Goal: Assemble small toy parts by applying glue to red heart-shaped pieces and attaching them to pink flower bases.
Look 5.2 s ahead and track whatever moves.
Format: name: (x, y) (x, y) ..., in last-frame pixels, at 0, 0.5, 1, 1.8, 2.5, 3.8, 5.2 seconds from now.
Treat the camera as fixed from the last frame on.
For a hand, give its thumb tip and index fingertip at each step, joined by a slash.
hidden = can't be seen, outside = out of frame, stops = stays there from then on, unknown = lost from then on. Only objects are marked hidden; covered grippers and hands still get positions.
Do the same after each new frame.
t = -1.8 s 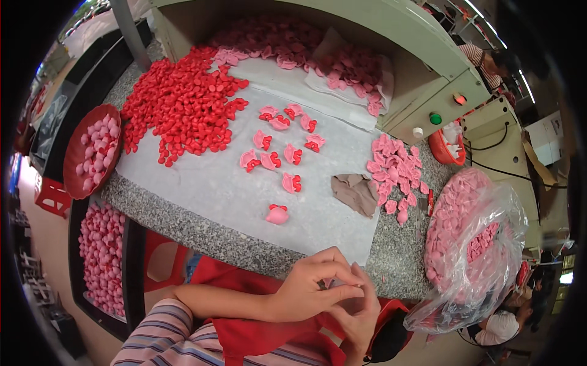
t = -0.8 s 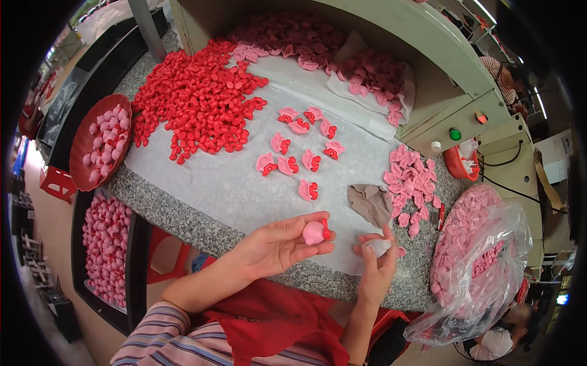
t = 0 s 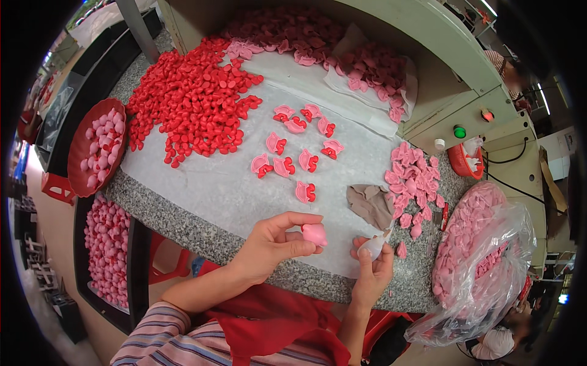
pink toy with red feet: (315, 234) (311, 239) (312, 241) (307, 240) (308, 237) (302, 244) (299, 247)
small glue bottle: (371, 247) (370, 247) (370, 247) (368, 247) (367, 248) (340, 309) (335, 308)
left hand: (311, 246)/(318, 219) (309, 251)/(315, 225) (312, 254)/(320, 230) (309, 249)/(320, 228) (298, 228)/(321, 219) (309, 260)/(312, 241) (306, 262)/(307, 244)
right hand: (363, 248)/(375, 239) (361, 249)/(372, 240) (360, 250)/(372, 239) (359, 251)/(370, 240) (358, 250)/(368, 240) (325, 310)/(346, 294) (317, 303)/(341, 292)

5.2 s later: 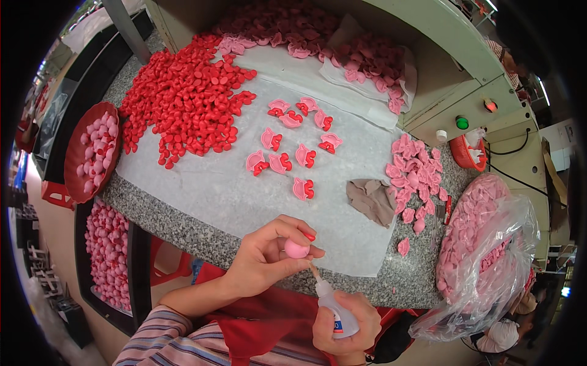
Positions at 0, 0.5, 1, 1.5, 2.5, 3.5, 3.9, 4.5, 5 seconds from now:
pink toy with red feet: (297, 247) (297, 247) (296, 248) (296, 248) (312, 240) (314, 251) (310, 255) stops
small glue bottle: (336, 311) (334, 311) (334, 311) (332, 312) (432, 259) stops
right hand: (318, 304)/(342, 293) (317, 304)/(338, 294) (317, 305)/(338, 295) (317, 306)/(336, 294) (431, 268)/(438, 264) (326, 260)/(325, 245) (315, 263)/(317, 252) (314, 264)/(316, 253) (311, 266)/(315, 255)

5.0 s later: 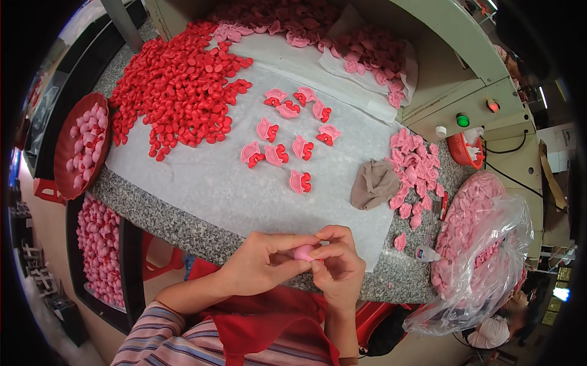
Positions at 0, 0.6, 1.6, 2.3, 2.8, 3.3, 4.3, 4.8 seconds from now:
pink toy with red feet: (305, 253) (305, 254) (310, 252) (299, 249) (304, 248) (301, 245) (307, 239) (313, 248)
small dark sandpaper piece: (437, 207) (437, 207) (437, 207) (437, 207) hidden hidden (387, 224) (398, 226)
left hand: (304, 264)/(318, 239) (300, 263)/(317, 242) (307, 265)/(323, 234) (300, 260)/(304, 250) (308, 260)/(313, 242) (304, 256)/(306, 231) (304, 254)/(311, 224) (298, 243)/(315, 225)
right hand: (308, 262)/(312, 251) (306, 264)/(311, 258) (313, 260)/(314, 247) (414, 226)/(419, 220) (443, 196)/(446, 198) (315, 255)/(320, 246) (390, 226)/(395, 219) (314, 256)/(325, 240)

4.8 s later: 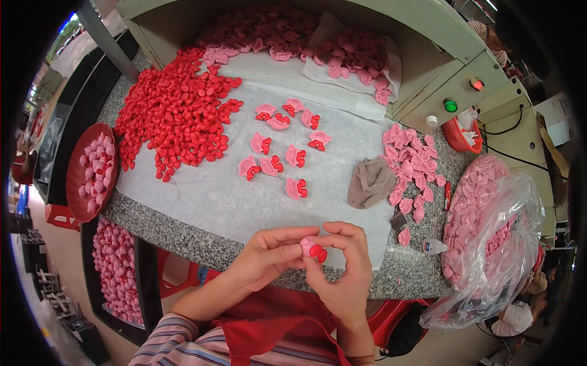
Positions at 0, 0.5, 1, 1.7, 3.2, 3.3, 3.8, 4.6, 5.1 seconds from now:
pink toy with red feet: (312, 249) (301, 246) (301, 248) (304, 228) (291, 236) (291, 238) (299, 247) (302, 248) (303, 254)
small dark sandpaper piece: (398, 221) (398, 221) (398, 221) (398, 221) (398, 221) (398, 221) (399, 220) (311, 253) (316, 246)
left hand: (297, 246)/(313, 228) (293, 256)/(305, 230) (294, 257)/(306, 234) (282, 217)/(310, 220) (269, 224)/(295, 218) (274, 233)/(299, 222) (297, 262)/(302, 227) (302, 256)/(303, 229) (302, 261)/(306, 238)
right hand: (313, 257)/(321, 240) (307, 259)/(314, 247) (307, 259)/(312, 249) (342, 241)/(340, 227) (410, 227)/(418, 220) (406, 227)/(414, 219) (399, 223)/(409, 210) (318, 258)/(320, 247) (326, 246)/(330, 244)

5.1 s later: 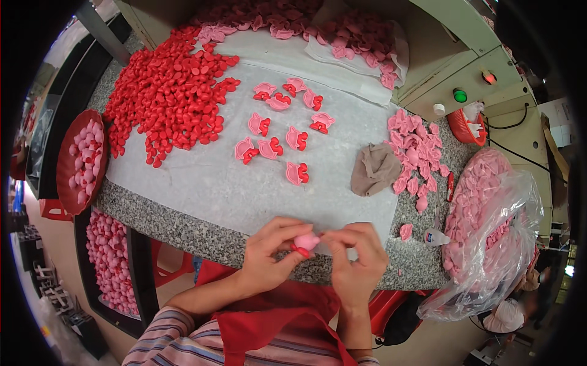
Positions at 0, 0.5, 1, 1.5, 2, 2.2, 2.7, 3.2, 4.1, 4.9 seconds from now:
small dark sandpaper piece: (322, 238) (320, 238) (314, 254) (337, 249) (335, 245) (309, 251) (364, 229) (323, 226) (322, 238) (318, 240)
left hand: (304, 251)/(309, 227) (301, 240)/(314, 223) (295, 248)/(309, 235) (300, 242)/(318, 229) (296, 234)/(315, 222) (291, 243)/(313, 225) (283, 240)/(303, 220) (290, 226)/(311, 212) (312, 254)/(316, 222) (302, 242)/(316, 225)
right hand: (330, 235)/(334, 234) (318, 242)/(327, 232) (313, 259)/(319, 250) (337, 254)/(340, 250) (339, 248)/(347, 240) (316, 255)/(324, 252) (363, 235)/(368, 232) (326, 230)/(326, 218) (330, 241)/(328, 232) (322, 247)/(326, 235)

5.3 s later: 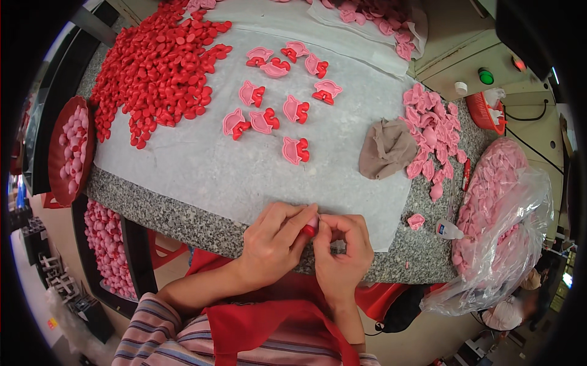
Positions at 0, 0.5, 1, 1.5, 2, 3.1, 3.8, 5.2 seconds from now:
pink toy with red feet: (311, 226) (309, 225) (311, 226) (311, 227) (309, 224) (310, 226) (309, 227) (309, 247)
small dark sandpaper piece: (328, 234) (341, 240) (354, 246) (340, 238) (319, 212) hidden (353, 245) (335, 254)
left hand: (301, 227)/(314, 207) (301, 228)/(313, 208) (312, 232)/(316, 210) (313, 233)/(315, 211) (304, 230)/(313, 211) (305, 230)/(314, 211) (311, 231)/(310, 210) (291, 237)/(324, 220)
right hand: (324, 225)/(328, 219) (324, 220)/(325, 214) (363, 238)/(359, 233) (348, 234)/(350, 220) (324, 217)/(328, 211) (325, 225)/(324, 221) (362, 243)/(359, 238) (334, 259)/(347, 246)

